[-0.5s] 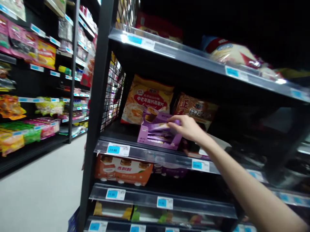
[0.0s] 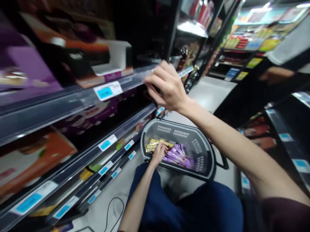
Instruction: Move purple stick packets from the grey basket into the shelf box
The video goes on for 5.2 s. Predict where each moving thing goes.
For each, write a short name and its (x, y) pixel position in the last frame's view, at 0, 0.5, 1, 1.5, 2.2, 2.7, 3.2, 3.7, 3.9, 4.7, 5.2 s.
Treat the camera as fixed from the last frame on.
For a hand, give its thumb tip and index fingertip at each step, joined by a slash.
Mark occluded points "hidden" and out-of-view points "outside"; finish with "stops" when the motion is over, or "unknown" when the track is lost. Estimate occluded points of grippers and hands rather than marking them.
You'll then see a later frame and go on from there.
purple stick packet: hidden (179, 149) (172, 139) (176, 137) (178, 138) (178, 139) (178, 139) (178, 139) (178, 140) (177, 139) (175, 138)
left hand: (166, 146)/(167, 146) (167, 146)/(168, 146) (167, 145)/(166, 143) (172, 148)/(171, 148) (172, 148)/(173, 149) (173, 149)/(173, 149) (174, 150)/(173, 148) (174, 153)/(172, 147) (175, 154)/(172, 148) (173, 151)/(167, 145) (169, 146)/(165, 143)
right hand: (152, 84)/(147, 80) (178, 156)/(179, 154) (173, 145)/(174, 144) (177, 130)/(174, 131) (182, 131)/(179, 131) (182, 131)/(179, 131) (186, 130)/(179, 131) (185, 130)/(180, 131) (185, 130)/(180, 131) (184, 131)/(180, 132) (176, 140)/(177, 132)

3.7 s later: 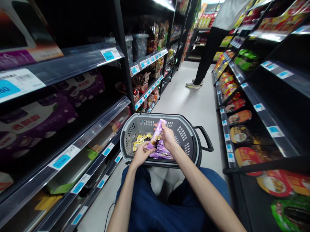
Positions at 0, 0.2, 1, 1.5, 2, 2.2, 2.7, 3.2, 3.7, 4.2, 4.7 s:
purple stick packet: (157, 133) (157, 134) (156, 133) (153, 132) (153, 133) (152, 133) (152, 133) (151, 133) (151, 131) (150, 132) (149, 133)
left hand: (155, 150)/(153, 143) (155, 150)/(153, 143) (153, 148)/(147, 142) (148, 143)/(145, 140) (149, 144)/(152, 151) (148, 144)/(151, 152) (148, 144)/(150, 153) (148, 144)/(150, 152) (150, 146)/(150, 144) (149, 146)/(150, 147) (150, 147)/(149, 149)
right hand: (162, 121)/(157, 123) (162, 122)/(157, 124) (160, 123)/(157, 125) (153, 135)/(155, 126) (152, 128)/(152, 130) (153, 127)/(152, 131) (148, 137)/(148, 131) (150, 141)/(146, 132) (148, 135)/(151, 132) (150, 131)/(152, 135) (149, 134)/(151, 137)

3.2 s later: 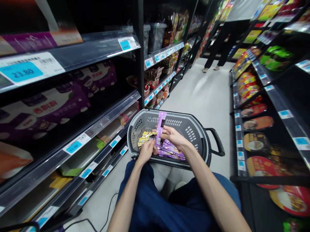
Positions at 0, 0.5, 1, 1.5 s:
left hand: (155, 140)/(157, 148) (158, 142)/(157, 140) (157, 142)/(157, 143) (157, 143)/(156, 145)
right hand: (159, 137)/(155, 128) (157, 131)/(160, 129) (159, 127)/(160, 131) (158, 130)/(160, 134)

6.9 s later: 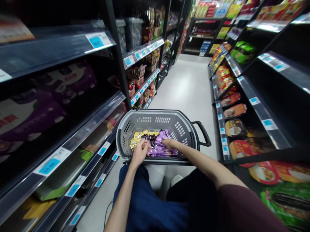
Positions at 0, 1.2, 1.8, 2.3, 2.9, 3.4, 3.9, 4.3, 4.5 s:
left hand: (149, 143)/(151, 143) (144, 141)/(144, 142) (147, 142)/(145, 142) (147, 141)/(146, 141) (147, 142)/(146, 142) (146, 141)/(146, 141) (144, 140)/(146, 140) (149, 145)/(142, 146) (149, 144)/(141, 144)
right hand: (163, 147)/(163, 145) (142, 137)/(146, 133) (144, 133)/(146, 130) (143, 133)/(146, 129) (144, 133)/(146, 130) (147, 129)/(147, 127) (147, 129)/(147, 127) (146, 130)/(147, 130) (146, 130)/(147, 132)

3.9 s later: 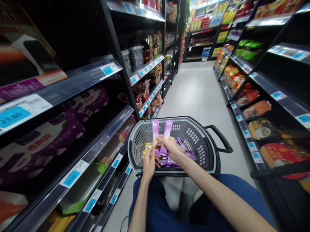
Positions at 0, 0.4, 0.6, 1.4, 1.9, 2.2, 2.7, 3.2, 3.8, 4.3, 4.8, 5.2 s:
left hand: (155, 150)/(157, 150) (160, 154)/(153, 156) (160, 153)/(152, 154) (155, 151)/(155, 149) (156, 151)/(156, 151) (157, 152)/(158, 152) (162, 155)/(153, 151) (153, 151)/(155, 150) (155, 151)/(156, 148) (155, 151)/(155, 148) (155, 151)/(153, 146) (160, 153)/(152, 145)

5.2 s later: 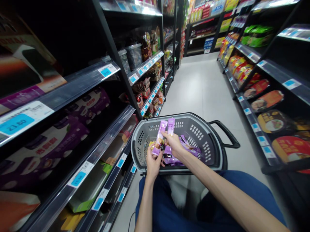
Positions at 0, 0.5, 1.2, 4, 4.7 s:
purple stick packet: (160, 137) (159, 136) (157, 137) outside hidden
purple stick packet: (170, 133) (168, 133) (168, 134) hidden (158, 137)

